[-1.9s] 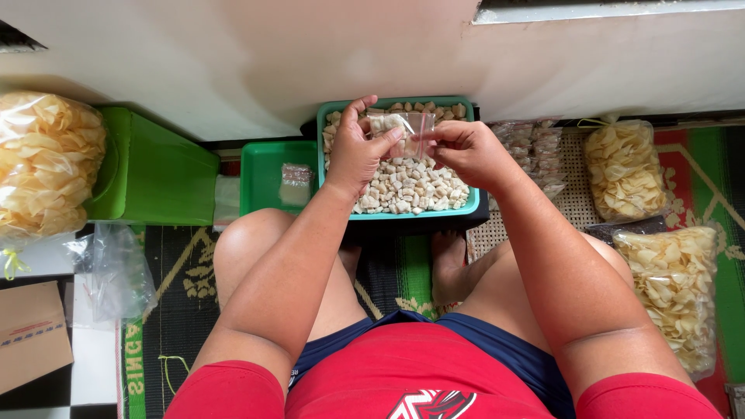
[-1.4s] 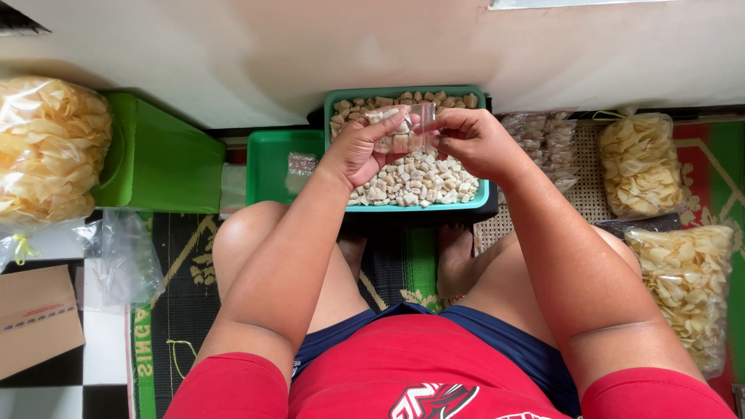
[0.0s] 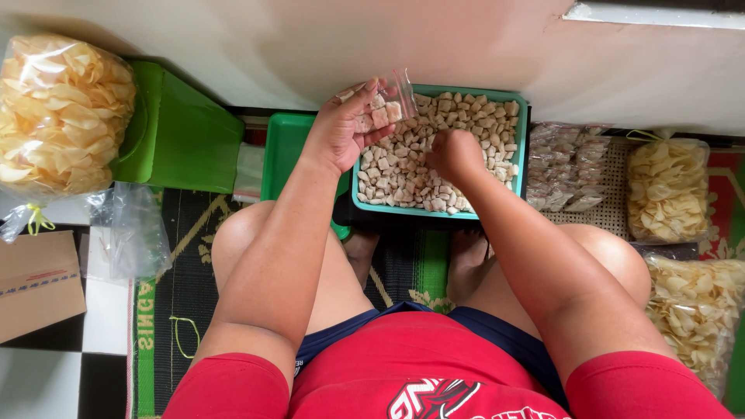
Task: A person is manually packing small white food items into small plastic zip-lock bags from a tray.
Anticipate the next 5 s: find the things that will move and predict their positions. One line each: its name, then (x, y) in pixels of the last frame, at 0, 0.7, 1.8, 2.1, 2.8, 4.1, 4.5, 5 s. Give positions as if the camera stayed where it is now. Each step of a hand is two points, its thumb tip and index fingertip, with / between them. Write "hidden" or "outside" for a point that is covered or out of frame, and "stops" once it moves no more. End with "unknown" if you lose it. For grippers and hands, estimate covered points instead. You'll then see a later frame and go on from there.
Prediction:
small clear zip-lock bag of white food pieces: (380, 104) (418, 125) (445, 139) (445, 137) (447, 139) (435, 141) (416, 120) (407, 113)
left hand: (375, 82)/(383, 83) (427, 103)/(430, 107) (451, 119)/(453, 124) (455, 126)/(454, 122) (466, 135)/(463, 130) (459, 126)/(453, 127) (429, 107)/(424, 106) (416, 98)/(414, 96)
right hand: (428, 155)/(434, 156) (460, 126)/(465, 112) (465, 142)/(471, 128) (470, 135)/(474, 130) (463, 137)/(469, 139) (461, 152)/(464, 149) (479, 125)/(472, 115) (449, 159)/(439, 152)

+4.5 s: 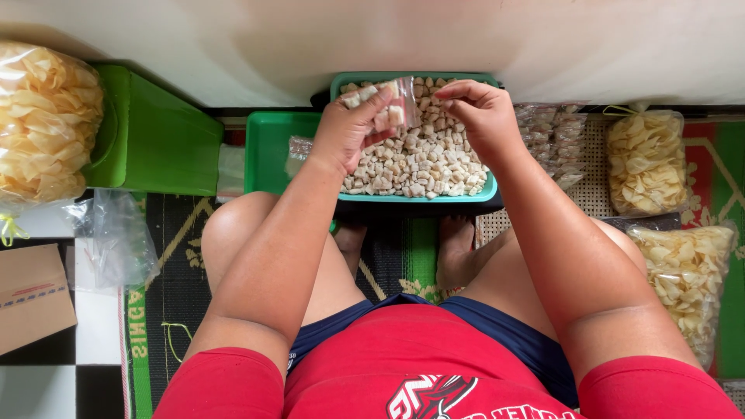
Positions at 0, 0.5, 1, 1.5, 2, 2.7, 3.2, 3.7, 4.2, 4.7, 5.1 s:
small clear zip-lock bag of white food pieces: (381, 105) (370, 98) (364, 95) (379, 103) (407, 118) (413, 120) (413, 125) stops
left hand: (391, 91)/(388, 91) (377, 82)/(376, 81) (370, 78)/(370, 77) (394, 84)/(388, 87) (422, 101)/(418, 105) (427, 102)/(424, 109) (428, 106)/(424, 111) (432, 108)/(427, 114) (428, 109)/(422, 112) (425, 109)/(422, 113) (430, 113)/(425, 119)
right hand: (444, 107)/(436, 97) (425, 146)/(415, 139) (433, 135)/(428, 138) (440, 110)/(443, 101) (439, 120)/(444, 108) (444, 123)/(448, 114) (445, 131)/(443, 122) (458, 131)/(441, 124) (472, 118)/(460, 116) (439, 135)/(440, 120) (437, 138)/(441, 127)

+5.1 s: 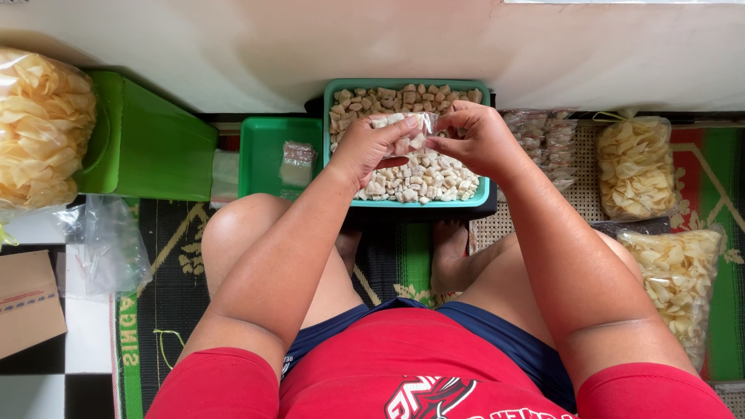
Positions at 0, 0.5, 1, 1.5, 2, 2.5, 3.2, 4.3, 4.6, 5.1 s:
small white food piece: hidden hidden hidden hidden hidden hidden hidden (449, 118) (437, 126) (432, 133)
right hand: (428, 142)/(431, 132) (423, 147)/(435, 138) (427, 145)/(435, 139) (438, 130)/(443, 135) (425, 148)/(433, 130) (425, 151)/(425, 132) (452, 138)/(432, 141) (449, 118)/(453, 111) (439, 127)/(444, 119) (437, 138)/(442, 130)

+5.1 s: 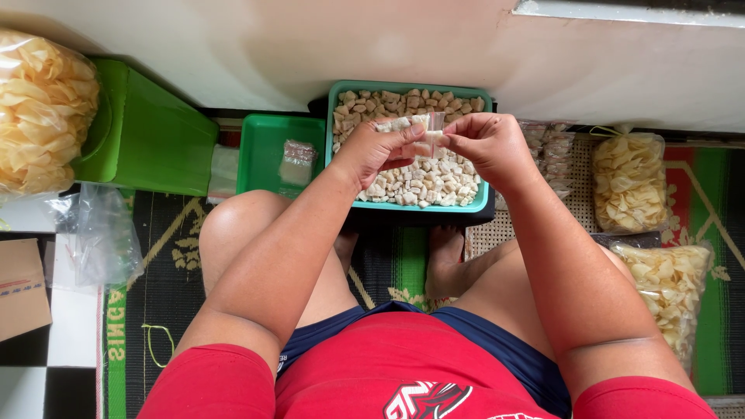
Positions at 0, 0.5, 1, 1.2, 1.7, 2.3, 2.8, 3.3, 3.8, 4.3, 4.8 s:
small clear zip-lock bag of white food pieces: (412, 134) (414, 137) (409, 139) (410, 140) (412, 131) (417, 165) (417, 148) (570, 122) (629, 245) (556, 235) (542, 195)
left hand: (427, 127)/(421, 126) (432, 135)/(426, 127) (430, 155)/(427, 133) (433, 147)/(430, 131) (414, 109)/(419, 117) (429, 141)/(426, 141) (416, 127)/(414, 122) (393, 136)/(391, 126) (304, 169)/(302, 169) (301, 186)/(295, 185) (285, 186)/(279, 188)
right hand: (441, 142)/(445, 135) (440, 140)/(444, 135) (434, 149)/(437, 141) (434, 146)/(438, 138) (450, 121)/(442, 125) (437, 150)/(432, 143) (434, 122)/(433, 124) (616, 93)/(606, 98) (656, 235)/(655, 234) (566, 233)/(562, 231) (539, 194)/(538, 191)

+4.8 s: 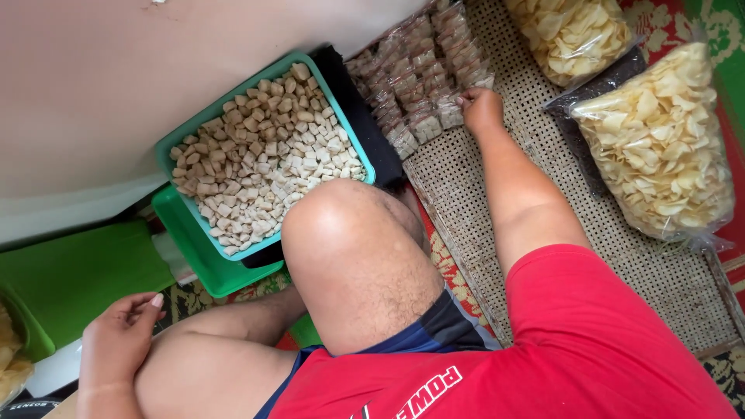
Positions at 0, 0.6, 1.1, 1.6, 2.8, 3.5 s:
small clear zip-lock bag of white food pieces: (464, 101) (446, 105) hidden hidden hidden hidden
left hand: (157, 301)/(160, 300) (164, 301)/(165, 297) (210, 262)/(210, 252) (127, 237)/(137, 226) (232, 225)/(218, 221) (230, 210)/(222, 211)
right hand: (459, 104)/(459, 99) (443, 118)/(450, 110) (493, 63)/(491, 52) (308, 123)/(299, 112) (320, 147)/(325, 132) (322, 129)/(327, 127)

